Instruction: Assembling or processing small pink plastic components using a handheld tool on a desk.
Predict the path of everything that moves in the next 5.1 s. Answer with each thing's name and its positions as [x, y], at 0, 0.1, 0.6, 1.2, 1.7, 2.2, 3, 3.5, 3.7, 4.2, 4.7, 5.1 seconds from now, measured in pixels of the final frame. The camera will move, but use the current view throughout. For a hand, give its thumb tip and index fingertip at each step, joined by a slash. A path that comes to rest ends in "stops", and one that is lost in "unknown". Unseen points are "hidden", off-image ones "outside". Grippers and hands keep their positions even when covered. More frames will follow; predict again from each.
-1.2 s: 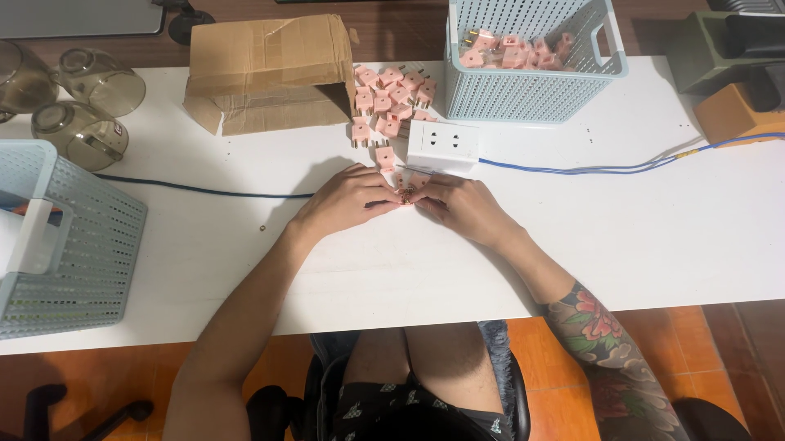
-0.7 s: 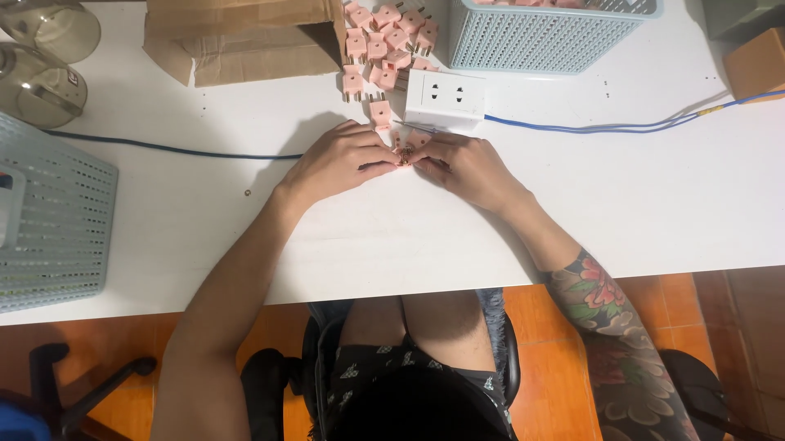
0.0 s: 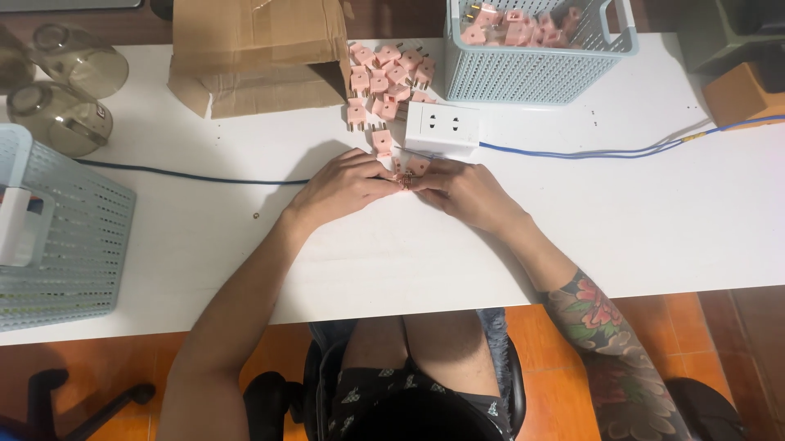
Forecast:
small screwdriver with translucent handle: [435, 157] [435, 157] [447, 160] [464, 123] [429, 154] [422, 158] [423, 164] [411, 174] [420, 171] [421, 165] [419, 167] [418, 171]
right hand: [418, 190]/[411, 188] [420, 192]/[413, 187] [451, 167]/[454, 158] [455, 131]/[459, 117] [431, 149]/[421, 128] [428, 156]/[413, 137] [427, 162]/[408, 143] [408, 182]/[402, 160] [423, 167]/[408, 150] [425, 165]/[411, 143] [414, 173]/[413, 152] [412, 172]/[410, 156]

